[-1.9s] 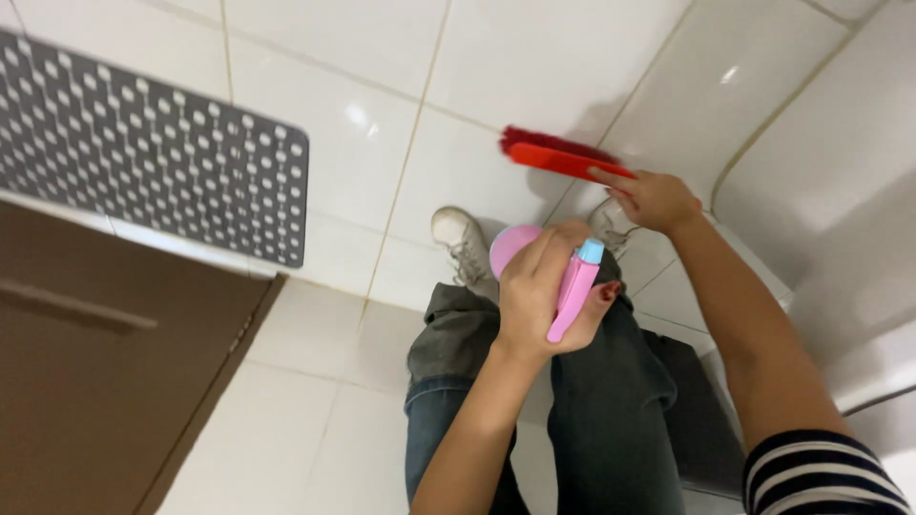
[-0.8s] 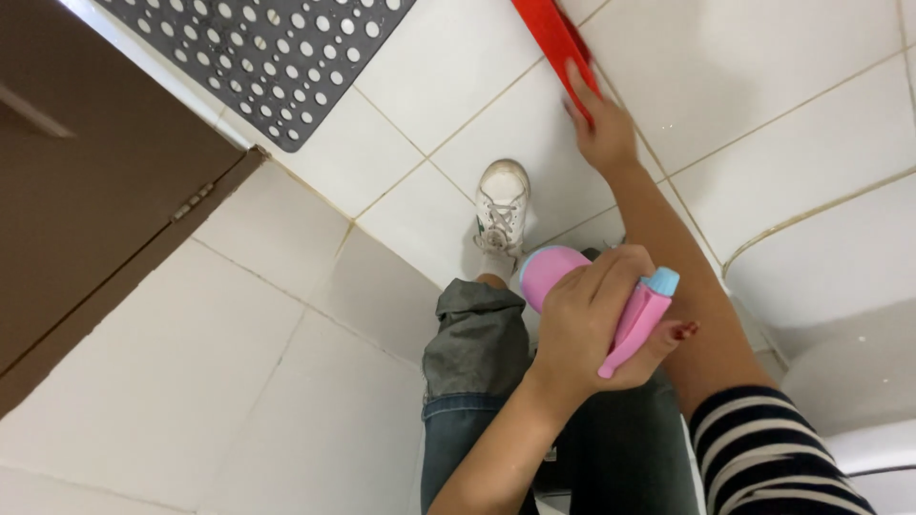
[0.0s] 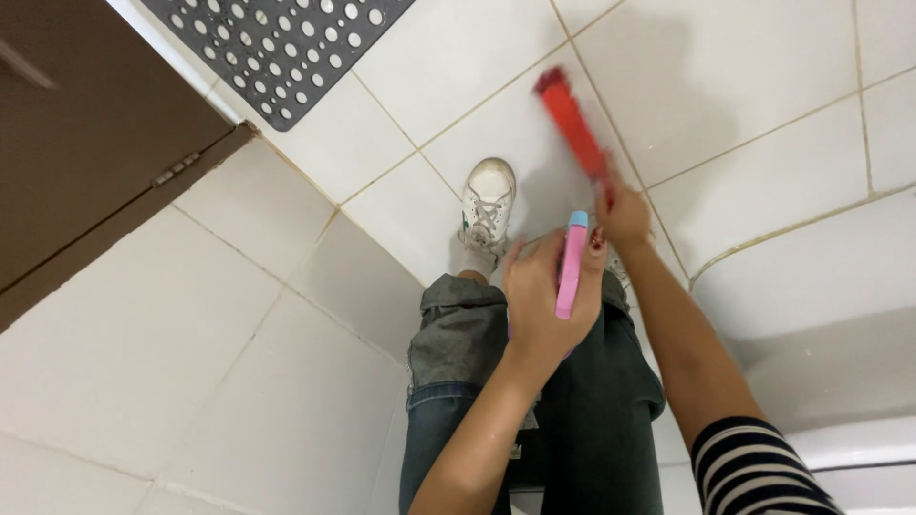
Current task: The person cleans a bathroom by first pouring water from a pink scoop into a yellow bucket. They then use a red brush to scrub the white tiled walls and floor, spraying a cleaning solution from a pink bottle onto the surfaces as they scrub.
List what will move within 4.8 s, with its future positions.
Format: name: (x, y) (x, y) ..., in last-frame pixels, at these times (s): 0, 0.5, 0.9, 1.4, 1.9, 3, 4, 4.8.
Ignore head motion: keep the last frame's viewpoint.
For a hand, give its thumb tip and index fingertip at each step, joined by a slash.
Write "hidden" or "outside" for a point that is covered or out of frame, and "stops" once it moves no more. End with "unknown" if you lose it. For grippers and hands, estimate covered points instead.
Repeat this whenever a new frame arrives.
red scrub brush: (580, 139) (520, 108) (761, 13) (798, 5) (774, 20) (685, 263) (796, 476) (507, 387)
pink spray bottle: (558, 276) (549, 269) (580, 265) (688, 261) (778, 253) (722, 422) outside outside
left hand: (603, 240)/(582, 261) (622, 285)/(597, 250) (665, 279)/(641, 241) (765, 282)/(770, 239) (850, 282)/(840, 246) (736, 392)/(701, 360) outside outside
right hand: (600, 178)/(616, 140) (549, 142)/(558, 95) (723, 64)/(765, 25) (749, 57)/(808, 11) (752, 68)/(797, 28) (695, 279)/(676, 272) (810, 505)/(805, 501) (520, 425)/(535, 374)

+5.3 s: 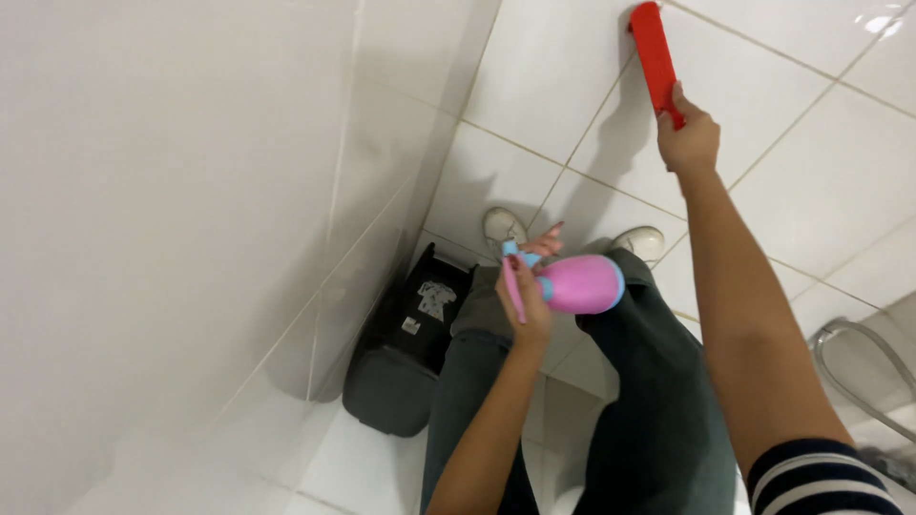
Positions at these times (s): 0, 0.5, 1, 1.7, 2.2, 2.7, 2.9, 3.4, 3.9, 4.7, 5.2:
red scrub brush: (660, 74) (624, 39) (580, 25) (582, 74) (568, 68) (789, 230) outside outside outside hidden hidden
pink spray bottle: (567, 283) (601, 235) (582, 203) (581, 215) (575, 224) (563, 316) (681, 480) hidden hidden hidden hidden
left hand: (524, 264)/(542, 256) (620, 236)/(619, 233) (596, 205)/(595, 199) (614, 218)/(607, 212) (599, 233)/(594, 226) (619, 330)/(611, 292) (737, 494)/(758, 453) unknown
right hand: (663, 116)/(674, 88) (622, 53)/(634, 31) (585, 31)/(602, 5) (593, 126)/(598, 101) (572, 109)/(571, 77) (761, 260)/(809, 236) outside outside outside unknown

